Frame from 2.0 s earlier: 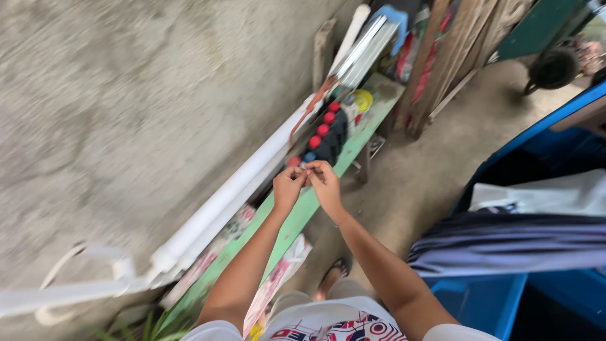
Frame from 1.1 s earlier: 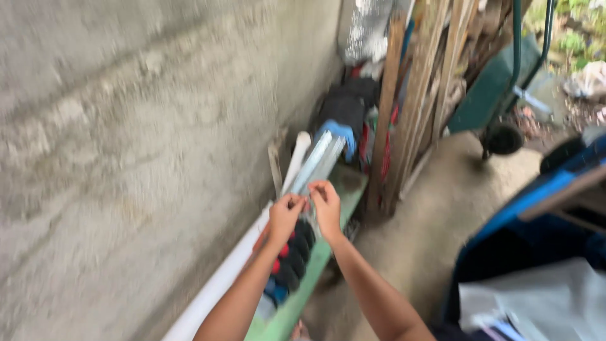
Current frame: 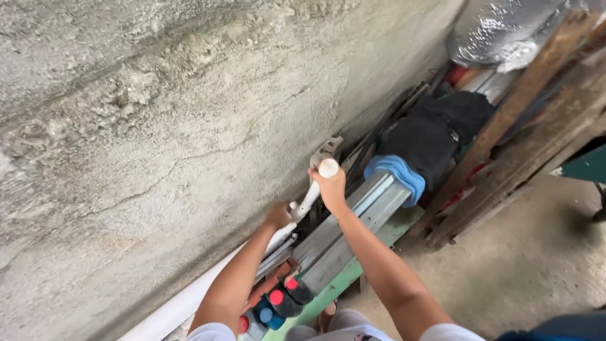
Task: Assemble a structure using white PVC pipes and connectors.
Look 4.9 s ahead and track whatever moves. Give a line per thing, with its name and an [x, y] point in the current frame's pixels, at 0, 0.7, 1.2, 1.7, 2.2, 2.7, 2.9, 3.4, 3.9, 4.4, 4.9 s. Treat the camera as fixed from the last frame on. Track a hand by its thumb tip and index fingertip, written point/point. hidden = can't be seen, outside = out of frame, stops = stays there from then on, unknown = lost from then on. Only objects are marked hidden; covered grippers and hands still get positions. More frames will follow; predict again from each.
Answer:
short straight white PVC pipe with end cap: [316, 188] [311, 195] [315, 157] [320, 132] [319, 164] [305, 241] [271, 290] outside outside outside outside
left hand: [295, 220]/[291, 203] [309, 220]/[310, 208] [331, 196]/[319, 184] [300, 206]/[285, 191] [291, 249]/[281, 226] [302, 326]/[288, 305] outside outside outside outside outside
right hand: [310, 171]/[317, 172] [301, 207]/[303, 196] [304, 173]/[297, 162] [298, 156]/[302, 130] [316, 181]/[308, 177] [297, 270]/[295, 255] outside/[270, 321] outside outside outside outside

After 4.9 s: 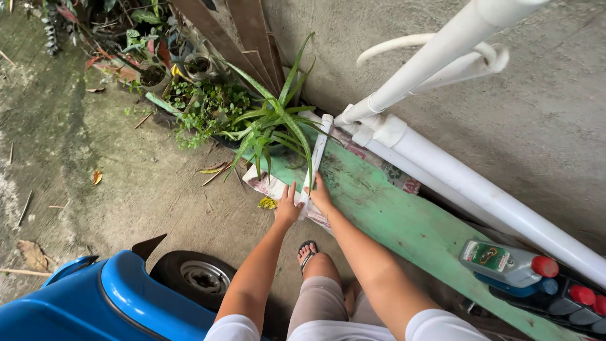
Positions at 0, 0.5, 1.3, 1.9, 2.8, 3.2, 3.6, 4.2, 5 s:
short straight white PVC pipe with end cap: [316, 159] [331, 172] [376, 213] stops
capped white PVC pipe with tee connector: [431, 59] [431, 59] [452, 91] [453, 90] [441, 81] [459, 98] [529, 128] [509, 134] outside
short white PVC pipe with elbow: [459, 70] [459, 70] [518, 64] [519, 48] [506, 36] [505, 52] [552, 46] [506, 76] [597, 76]
cream flexible cable: [407, 41] [407, 41] [416, 111] [419, 112] [412, 108] [427, 110] [516, 101] outside outside
left hand: [304, 203]/[293, 179] [334, 205]/[335, 196] [445, 165]/[440, 122] [447, 155]/[429, 118] [455, 142]/[442, 103] [441, 145]/[441, 107] [468, 143]/[476, 120] unknown
right hand: [304, 186]/[318, 169] [355, 175]/[364, 161] [476, 142]/[489, 132] [488, 147]/[501, 133] [466, 141]/[481, 138] [496, 120]/[521, 108] [526, 133]/[576, 118] [498, 151]/[537, 139] outside

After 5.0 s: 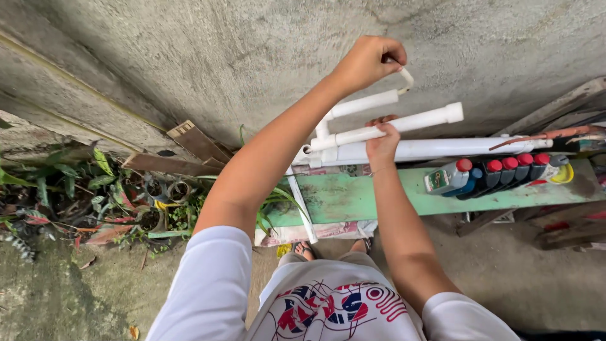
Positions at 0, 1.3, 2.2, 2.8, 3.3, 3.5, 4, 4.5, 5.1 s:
capped white PVC pipe with tee connector: [386, 128] [362, 130] [341, 164] [332, 210] [312, 223] [312, 221] [295, 230] [304, 227] [312, 217]
short white PVC pipe with elbow: [358, 105] [330, 111] [311, 144] [342, 182] [332, 198] [335, 196] [346, 145] [353, 183] [373, 178]
cream flexible cable: [407, 78] [382, 128] [361, 198] [347, 242] [318, 256] [323, 253] [368, 170] [347, 209] [330, 154]
left hand: [401, 69]/[405, 55] [309, 138]/[306, 124] [314, 162]/[294, 135] [301, 179]/[279, 167] [292, 159]/[306, 174] [292, 158]/[306, 174] [295, 159]/[310, 177] [297, 155]/[310, 172] [284, 155]/[302, 166]
right hand: [380, 127]/[388, 120] [352, 124]/[354, 122] [313, 152]/[306, 136] [306, 168]/[309, 164] [311, 173]/[311, 168] [313, 172]/[312, 167] [319, 175]/[312, 164] [328, 172]/[324, 161] [364, 174]/[362, 158]

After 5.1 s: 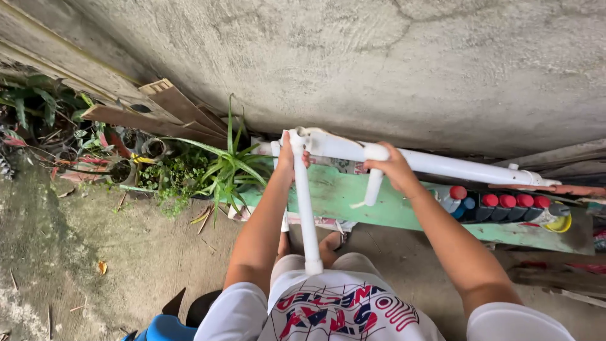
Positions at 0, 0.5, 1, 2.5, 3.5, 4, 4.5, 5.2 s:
capped white PVC pipe with tee connector: [305, 201] [300, 197] [320, 192] [335, 191] [344, 202] [301, 193] [254, 197] [246, 173]
short white PVC pipe with elbow: [375, 173] [432, 193] [412, 180] [344, 193] [352, 212] [307, 193] [263, 183] [259, 149]
cream flexible cable: [336, 137] [372, 123] [330, 122] [313, 106] [285, 48] [280, 104] stops
left hand: [286, 131]/[304, 146] [267, 131]/[288, 143] [280, 133]/[293, 140] [313, 122]/[319, 106] [247, 67]/[249, 58] [277, 199]/[287, 186] [257, 214]/[253, 200] [250, 182]/[240, 170]
right hand: [365, 168]/[367, 149] [436, 183]/[441, 169] [409, 161]/[422, 140] [330, 196]/[339, 173] [346, 209]/[353, 176] [302, 195]/[302, 166] [260, 182]/[264, 176] [265, 155]/[274, 155]

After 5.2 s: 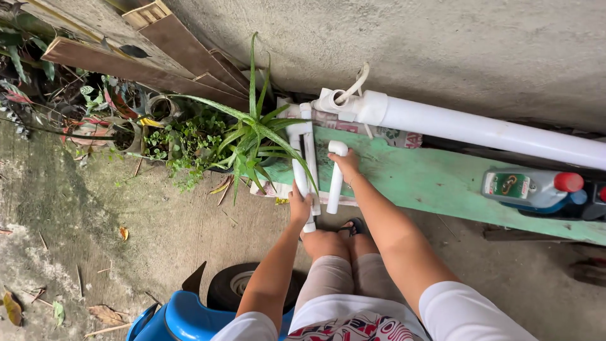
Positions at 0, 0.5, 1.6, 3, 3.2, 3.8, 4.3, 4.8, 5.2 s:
capped white PVC pipe with tee connector: [300, 175] [299, 166] [280, 136] stops
short white PVC pipe with elbow: [336, 176] [335, 162] [306, 113] stops
long wide white PVC pipe assembly: [469, 128] [469, 128] [469, 128] [557, 46] [550, 50] [549, 63] [533, 75] [561, 65] [596, 35]
left hand: [311, 194]/[294, 177] [306, 182]/[288, 171] [340, 176]/[333, 186] [332, 29]/[318, 21] [326, 30]/[316, 21] [337, 33]/[331, 21] [321, 25]/[313, 11] [305, 1]/outside outside
right hand: [328, 153]/[340, 150] [328, 170]/[344, 149] [330, 175]/[327, 157] [360, 22]/[364, 37] [359, 23]/[363, 36] [373, 24]/[372, 30] [425, 49]/[416, 48] [427, 24]/[414, 31] [435, 6]/[422, 31]

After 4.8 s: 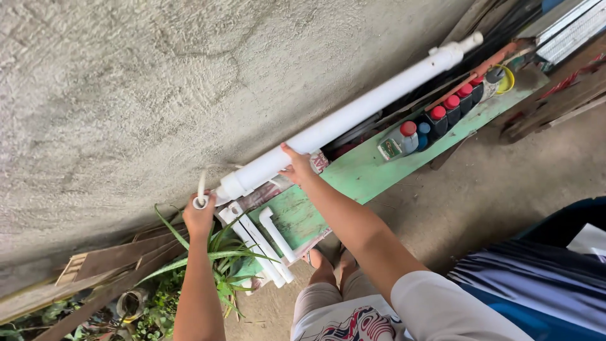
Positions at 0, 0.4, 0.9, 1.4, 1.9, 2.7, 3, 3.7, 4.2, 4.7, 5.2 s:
long wide white PVC pipe assembly: [341, 120] [337, 102] [340, 84] [350, 51] [351, 52] [357, 76] [356, 70] [363, 65] [374, 67] [359, 62] [372, 66]
left hand: [216, 195]/[208, 192] [205, 191]/[181, 192] [233, 165]/[218, 163] [253, 141]/[239, 138] [260, 150]/[254, 144] [283, 160]/[287, 156] [280, 154]/[287, 152] [282, 155]/[290, 147] [285, 154]/[293, 147] [285, 149]/[288, 141] [286, 155]/[291, 146]
right hand: [283, 145]/[287, 146] [278, 136]/[292, 139] [299, 114]/[304, 119] [310, 90]/[311, 104] [270, 115]/[271, 110] [275, 153]/[276, 149] [277, 158]/[278, 154] [289, 159]/[288, 154] [304, 156]/[301, 152] [293, 160]/[291, 156] [335, 108]/[332, 107]

